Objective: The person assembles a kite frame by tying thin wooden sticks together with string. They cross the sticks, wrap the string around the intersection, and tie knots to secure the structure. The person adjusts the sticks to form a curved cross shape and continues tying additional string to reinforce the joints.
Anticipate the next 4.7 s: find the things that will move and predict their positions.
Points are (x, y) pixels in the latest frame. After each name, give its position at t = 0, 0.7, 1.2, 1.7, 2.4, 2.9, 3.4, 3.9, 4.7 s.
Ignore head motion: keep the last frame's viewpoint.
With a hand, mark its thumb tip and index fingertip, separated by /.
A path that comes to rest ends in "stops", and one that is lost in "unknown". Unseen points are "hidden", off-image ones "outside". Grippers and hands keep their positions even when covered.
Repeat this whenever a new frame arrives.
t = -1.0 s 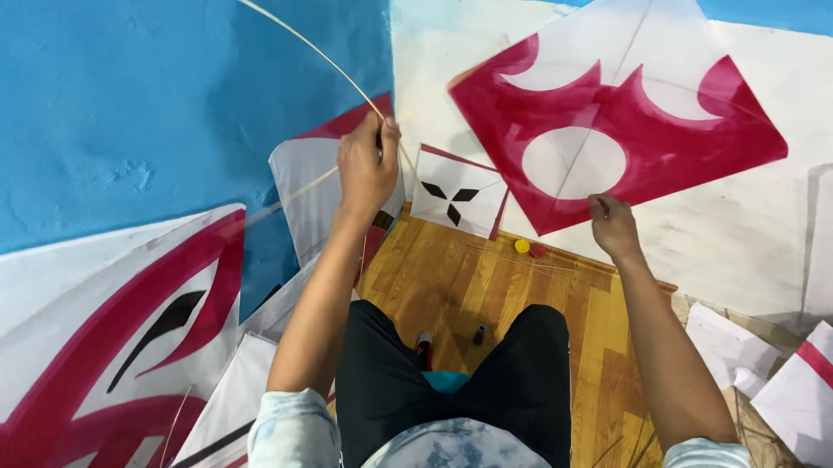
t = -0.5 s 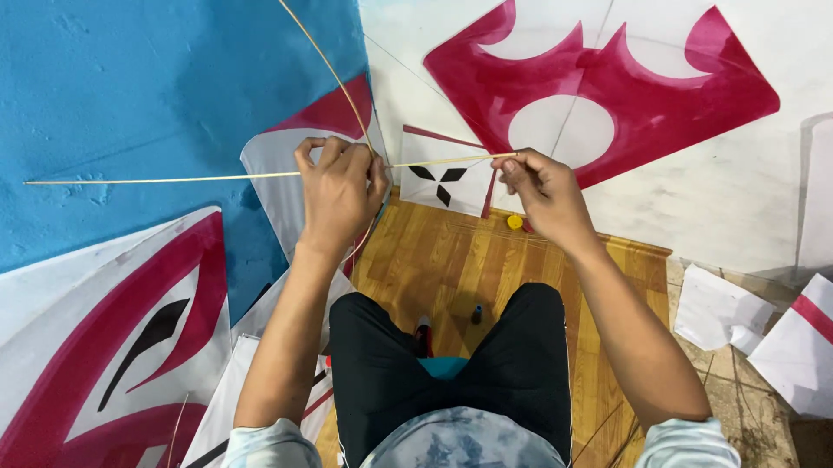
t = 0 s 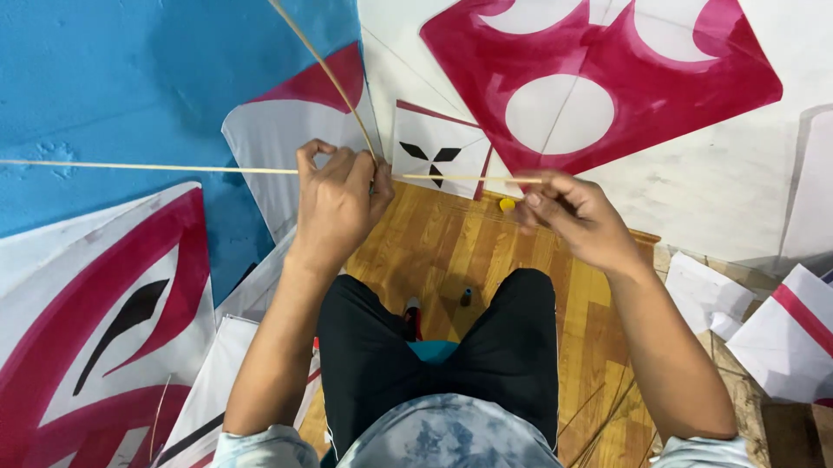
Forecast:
kite frame of crossed wooden sticks: (387, 174) (394, 182) (394, 159) (306, 160) (256, 147) (295, 139) (280, 127) (295, 90) (290, 78)
left hand: (377, 166)/(372, 180) (393, 176)/(386, 193) (382, 170)/(399, 200) (320, 143)/(322, 180) (257, 143)/(274, 144) (309, 145)/(307, 130) (300, 128)/(285, 94) (315, 89)/(285, 29) (335, 107)/(315, 71)
right hand: (533, 200)/(511, 178) (552, 228)/(535, 222) (682, 125)/(668, 126) (533, 116)/(530, 104) (521, 169)/(518, 129) (537, 137)/(530, 136) (538, 123)/(531, 124) (596, 69)/(588, 78) (578, 78)/(569, 83)

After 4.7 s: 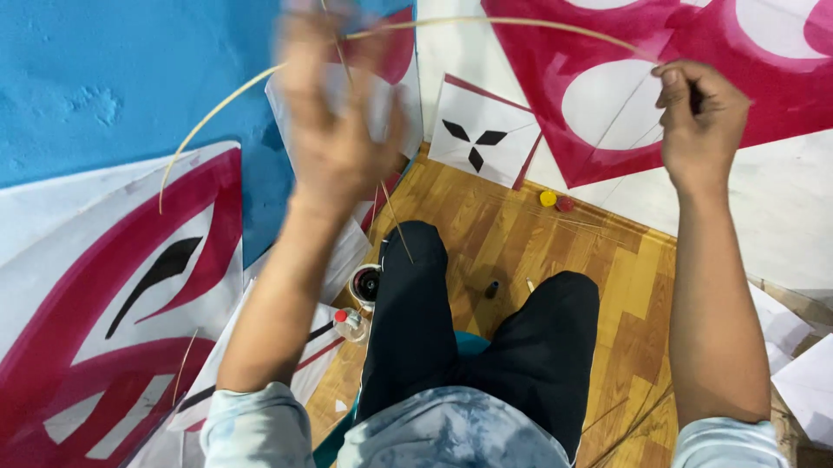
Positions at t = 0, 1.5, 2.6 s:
kite frame of crossed wooden sticks: (341, 39) (300, 9) (284, 17)
left hand: (389, 76)/(373, 32) (577, 106)/(577, 115) (553, 106)/(559, 112)
right hand: (670, 67)/(656, 71) (623, 117)/(618, 98) (600, 122)/(594, 119)

